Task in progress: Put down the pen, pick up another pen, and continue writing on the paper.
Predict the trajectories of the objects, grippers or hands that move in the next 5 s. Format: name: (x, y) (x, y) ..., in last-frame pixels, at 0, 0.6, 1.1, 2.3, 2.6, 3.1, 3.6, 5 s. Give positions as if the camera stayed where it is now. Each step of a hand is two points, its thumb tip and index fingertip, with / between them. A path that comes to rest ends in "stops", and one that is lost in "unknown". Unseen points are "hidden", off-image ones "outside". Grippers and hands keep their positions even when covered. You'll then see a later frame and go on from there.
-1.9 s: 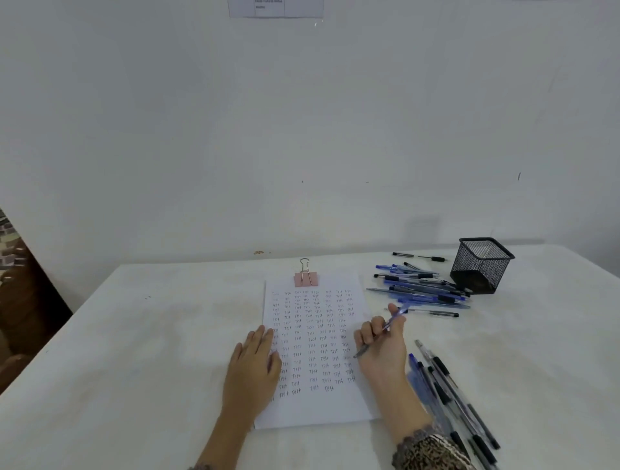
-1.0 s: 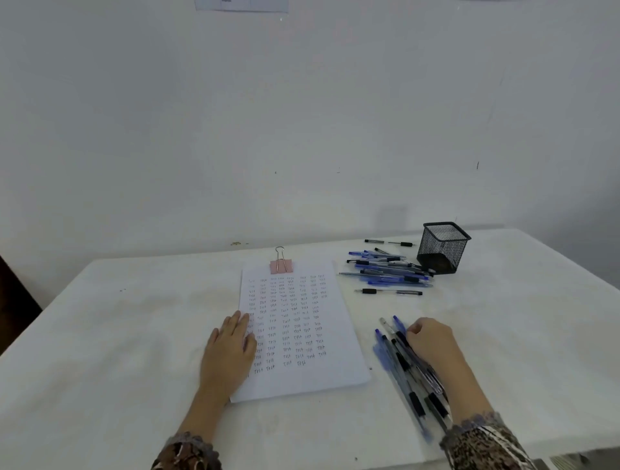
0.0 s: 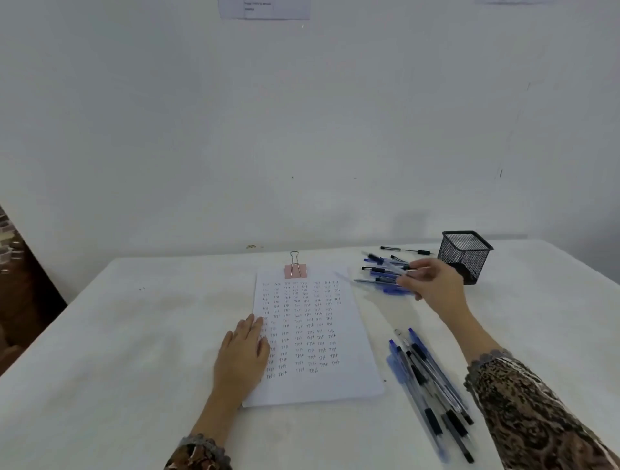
clear pen with black grip: (409, 270) (357, 288) (358, 283) (356, 280) (358, 280) (356, 279) (355, 280) (417, 300)
right hand: (398, 278)/(408, 270) (401, 270)/(389, 277) (383, 272)/(368, 262) (340, 299)/(352, 294) (341, 299)/(352, 294) (342, 297)/(353, 293) (342, 298)/(351, 294) (415, 301)/(403, 293)

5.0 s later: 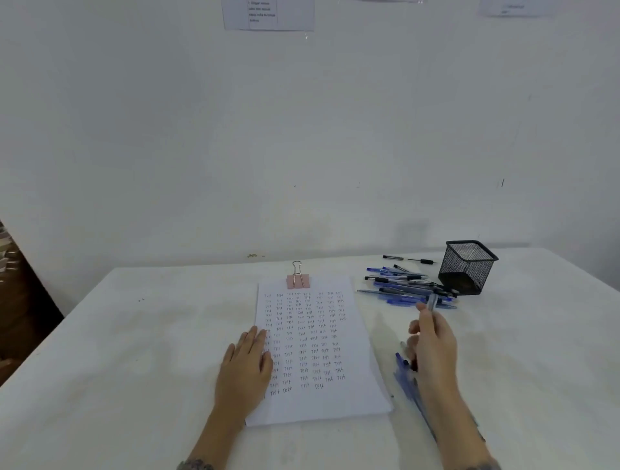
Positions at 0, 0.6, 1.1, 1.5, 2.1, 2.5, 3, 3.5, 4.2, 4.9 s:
blue ballpoint pen: (385, 293) (385, 293) (385, 293) (389, 292) (414, 272) (370, 307) (366, 296) (367, 303) (369, 302) (372, 304)
right hand: (423, 313)/(410, 305) (398, 379)/(440, 344) (408, 342)/(433, 344) (418, 302)/(414, 292) (446, 250)/(427, 257) (389, 274)/(382, 273) (346, 297)/(356, 294) (348, 315)/(363, 308) (350, 313)/(366, 311) (352, 314)/(368, 313)

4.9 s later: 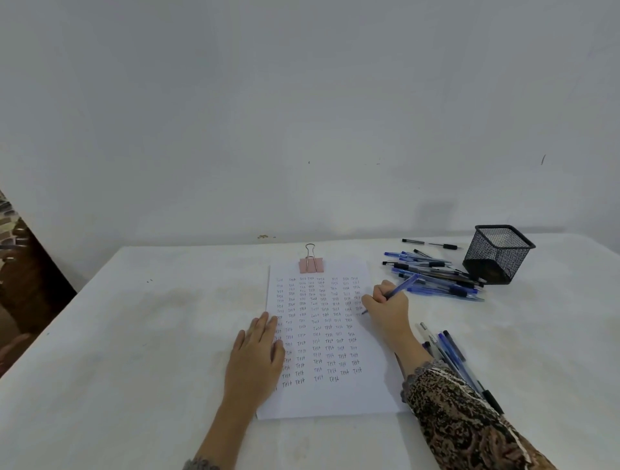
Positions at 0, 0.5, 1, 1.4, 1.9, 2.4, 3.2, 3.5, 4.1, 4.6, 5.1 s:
blue ballpoint pen: (392, 293) (394, 304) (414, 326) (466, 349) (490, 384) stops
blue ballpoint pen: hidden hidden hidden hidden hidden (437, 285) (422, 292) (409, 309) (397, 294) (384, 295) (389, 293)
right hand: (369, 302)/(387, 302) (412, 270)/(395, 285) (428, 302)/(421, 295) (466, 347)/(465, 350) (476, 328)/(483, 327) (438, 290)/(442, 281) (468, 268)/(430, 295) (450, 283)/(416, 294) (368, 304)/(386, 300) (363, 309)/(379, 306) (366, 306)/(380, 306)

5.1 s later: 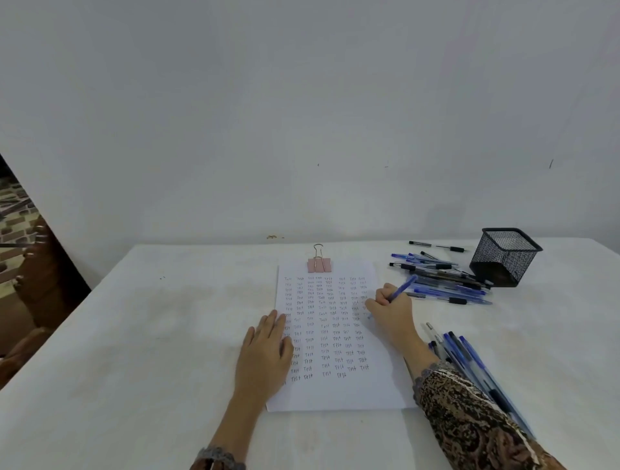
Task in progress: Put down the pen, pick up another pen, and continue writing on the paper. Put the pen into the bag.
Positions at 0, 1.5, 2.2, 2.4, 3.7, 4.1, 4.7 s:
blue ballpoint pen: (396, 293) (416, 342) outside outside hidden hidden hidden
left hand: (285, 339)/(281, 311) (312, 369)/(310, 338) outside outside outside outside outside/(405, 469)
right hand: (373, 306)/(387, 305) (389, 344)/(410, 375) outside outside outside outside outside

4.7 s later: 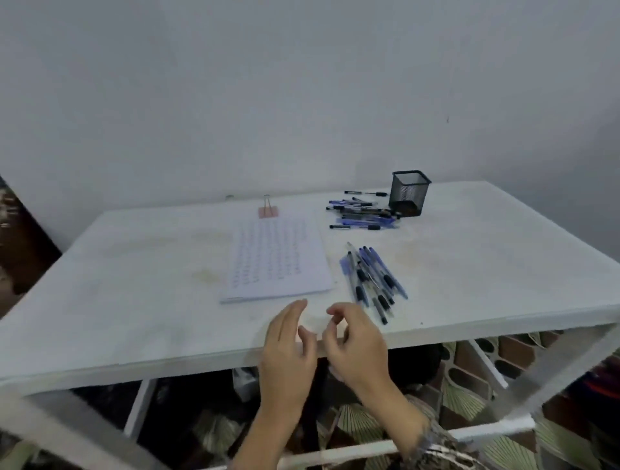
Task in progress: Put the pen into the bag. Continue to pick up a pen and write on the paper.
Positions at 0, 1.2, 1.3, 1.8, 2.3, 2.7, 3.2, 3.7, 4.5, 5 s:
clear pen with black grip: (356, 227) (351, 227) (350, 228) (340, 194) (325, 220) (322, 221) (328, 225) stops
left hand: (303, 325)/(304, 301) (230, 262)/(226, 243) stops
right hand: (329, 323)/(326, 311) (341, 223)/(341, 221) (340, 223)/(341, 221) (359, 169)/(346, 190) (334, 207)/(308, 205) (305, 225)/(312, 219) (306, 236)/(316, 228) (306, 236)/(316, 229) (310, 236)/(318, 229) (322, 210)/(312, 220)

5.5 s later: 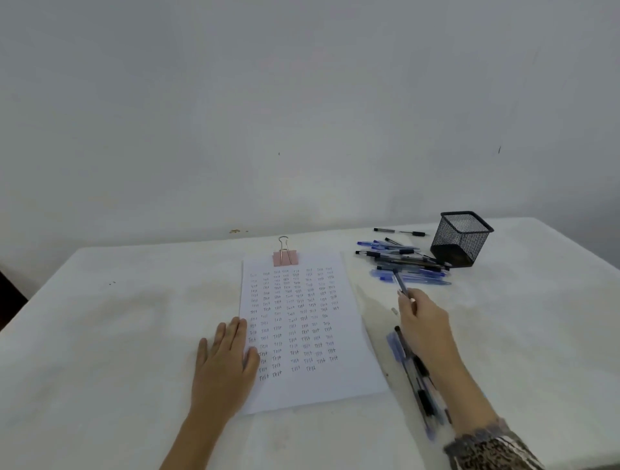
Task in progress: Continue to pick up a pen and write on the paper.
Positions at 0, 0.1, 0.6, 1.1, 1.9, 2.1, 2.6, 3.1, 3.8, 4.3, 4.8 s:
clear pen with black grip: (406, 292) (412, 307) (422, 333) hidden hidden hidden hidden hidden hidden hidden hidden
blue ballpoint pen: hidden hidden (407, 280) (405, 278) (366, 296) (356, 282) (373, 289) (362, 290) (367, 289) (367, 289) (360, 307)
left hand: (254, 342)/(240, 312) (250, 341)/(240, 312) (252, 345)/(240, 313) (251, 349)/(239, 314) (251, 343)/(241, 310) (250, 344)/(242, 313) (250, 353)/(243, 314) stops
right hand: (406, 294)/(397, 298) (418, 313)/(413, 309) (428, 284)/(418, 275) (407, 279)/(407, 275) (390, 263)/(371, 258) (376, 264)/(349, 273) (344, 299)/(363, 294) (340, 302)/(357, 302) (343, 301)/(361, 302) (344, 301)/(361, 302) (361, 287)/(348, 287)

